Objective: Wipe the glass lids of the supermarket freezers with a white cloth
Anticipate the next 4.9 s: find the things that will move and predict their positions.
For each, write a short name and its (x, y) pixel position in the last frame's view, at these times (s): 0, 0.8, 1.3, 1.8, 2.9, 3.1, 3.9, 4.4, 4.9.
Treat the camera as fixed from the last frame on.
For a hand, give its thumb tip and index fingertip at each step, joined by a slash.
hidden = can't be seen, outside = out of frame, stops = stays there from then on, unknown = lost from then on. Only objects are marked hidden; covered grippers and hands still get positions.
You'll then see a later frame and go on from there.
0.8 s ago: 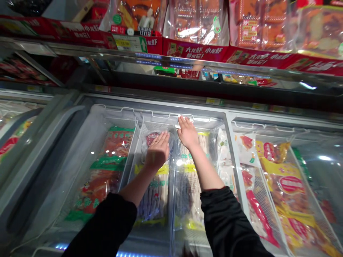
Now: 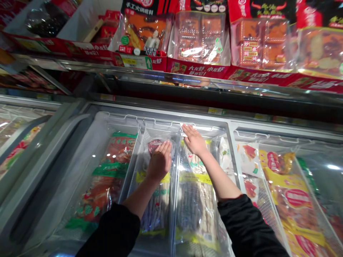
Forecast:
white cloth: (187, 130) (191, 145) (186, 160) (187, 170) (187, 192) (179, 192) (185, 215) (183, 222) (180, 234)
left hand: (169, 156)/(173, 144) (168, 155)/(171, 144) (169, 156)/(173, 144) (168, 156)/(173, 144) (169, 156)/(173, 144) (169, 157)/(174, 143) (171, 168)/(178, 158) (162, 207)/(169, 189) (162, 207)/(169, 189)
right hand: (186, 136)/(181, 126) (188, 151)/(184, 138) (186, 169)/(183, 153) (186, 179)/(183, 162) (187, 203)/(183, 183) (178, 202)/(173, 182) (184, 225)/(178, 202) (185, 232)/(176, 210) (182, 246)/(171, 224)

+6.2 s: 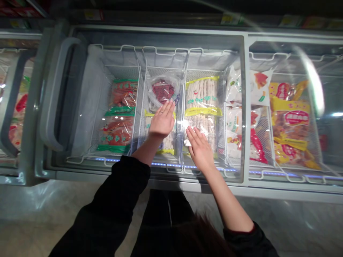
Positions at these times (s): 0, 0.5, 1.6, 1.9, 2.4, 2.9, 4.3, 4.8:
white cloth: (190, 138) (191, 135) (188, 142) (178, 138) (177, 147) (174, 154) (181, 159) (185, 175)
left hand: (171, 117)/(176, 102) (170, 117)/(175, 103) (171, 117)/(176, 103) (170, 117)/(176, 103) (171, 120)/(177, 106) (160, 161)/(165, 147) (158, 160)/(163, 147) (158, 159)/(163, 147)
right hand: (191, 144)/(184, 128) (193, 143)/(186, 126) (189, 150)/(182, 135) (178, 152)/(170, 138) (178, 159)/(170, 144) (175, 167)/(167, 152) (181, 180)/(177, 163) (182, 190)/(177, 177)

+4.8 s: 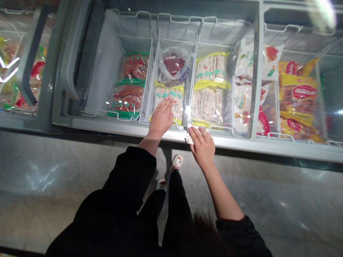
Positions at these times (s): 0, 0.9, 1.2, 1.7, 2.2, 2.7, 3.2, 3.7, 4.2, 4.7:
white cloth: (193, 134) (189, 126) (194, 123) (194, 123) (187, 125) (186, 124) (190, 114) (196, 103) (200, 101) (204, 100)
left hand: (169, 112)/(175, 100) (170, 112)/(175, 100) (169, 112)/(175, 100) (176, 117)/(182, 106) (198, 136)/(200, 125) (199, 135)/(202, 124) (203, 124)/(205, 113) (210, 111)/(213, 99) (213, 110)/(217, 100) (216, 108)/(221, 97)
right hand: (192, 141)/(187, 128) (188, 133)/(186, 118) (202, 132)/(203, 113) (224, 125)/(225, 110) (222, 128)/(225, 112) (224, 128)/(226, 111) (229, 126)/(227, 111) stops

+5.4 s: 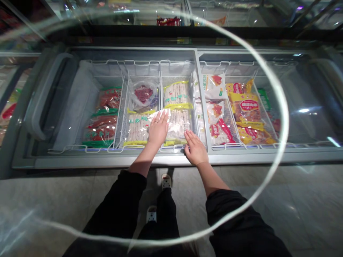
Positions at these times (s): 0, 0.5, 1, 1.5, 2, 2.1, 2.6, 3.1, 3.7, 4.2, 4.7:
white cloth: (161, 118) (168, 120) (169, 120) (168, 135) (169, 142) (172, 149) (178, 145) (174, 140) (176, 137) (177, 128) (183, 125)
left hand: (168, 125)/(168, 114) (174, 128)/(179, 119) (174, 129)/(178, 119) (175, 143)/(181, 131) (178, 150)/(182, 140) (179, 155)/(182, 145) (185, 153)/(189, 143) (181, 147)/(186, 137) (182, 145)/(188, 135) (185, 133)/(189, 120) (190, 131)/(194, 121)
right hand: (187, 145)/(183, 131) (187, 145)/(183, 132) (188, 145)/(183, 132) (188, 144)/(184, 132) (200, 145)/(200, 131) (200, 143)/(198, 130) (200, 143)/(197, 130) (201, 143)/(197, 131) (202, 143)/(197, 130) (202, 142)/(198, 129) (205, 142)/(205, 126)

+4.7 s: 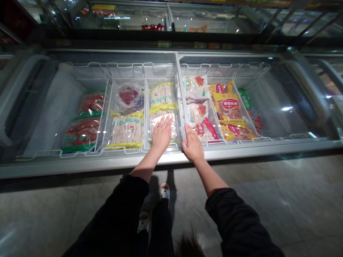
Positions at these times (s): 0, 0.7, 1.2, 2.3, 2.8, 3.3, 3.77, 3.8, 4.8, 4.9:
white cloth: (163, 124) (172, 132) (177, 142) (171, 147) (162, 156) (168, 149) (170, 137) (170, 138) (165, 125) (163, 133)
left hand: (170, 129)/(174, 119) (177, 137)/(183, 129) (180, 148)/(186, 142) (158, 147)/(166, 137) (153, 143)/(157, 132) (153, 143)/(158, 132) (153, 144)/(158, 133) (153, 145)/(158, 133) (151, 144)/(150, 125) (150, 144)/(147, 125)
right hand: (185, 139)/(184, 124) (187, 141)/(184, 127) (190, 140)/(189, 124) (184, 140)/(183, 127) (163, 162)/(157, 149) (171, 158)/(166, 144) (173, 146)/(171, 132) (171, 147)/(168, 134) (165, 133)/(160, 119) (167, 139)/(159, 126)

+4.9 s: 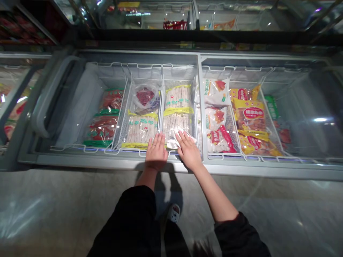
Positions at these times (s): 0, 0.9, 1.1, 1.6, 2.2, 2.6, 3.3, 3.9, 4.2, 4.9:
white cloth: (178, 141) (178, 129) (174, 136) (182, 128) (189, 127) (186, 136) (183, 119) (175, 118) (169, 128) (169, 121)
left hand: (164, 149)/(164, 132) (163, 149)/(167, 133) (164, 150)/(168, 133) (164, 150)/(168, 135) (166, 152)/(168, 133) (162, 141)/(166, 125) (158, 123)/(162, 113) stops
right hand: (182, 147)/(175, 134) (177, 136)/(172, 124) (176, 144)/(167, 132) (184, 137)/(179, 124) (188, 134)/(188, 122) (190, 142)/(185, 128) (185, 126)/(184, 114) (177, 124)/(174, 111) (174, 135)/(164, 122) (174, 126)/(166, 114)

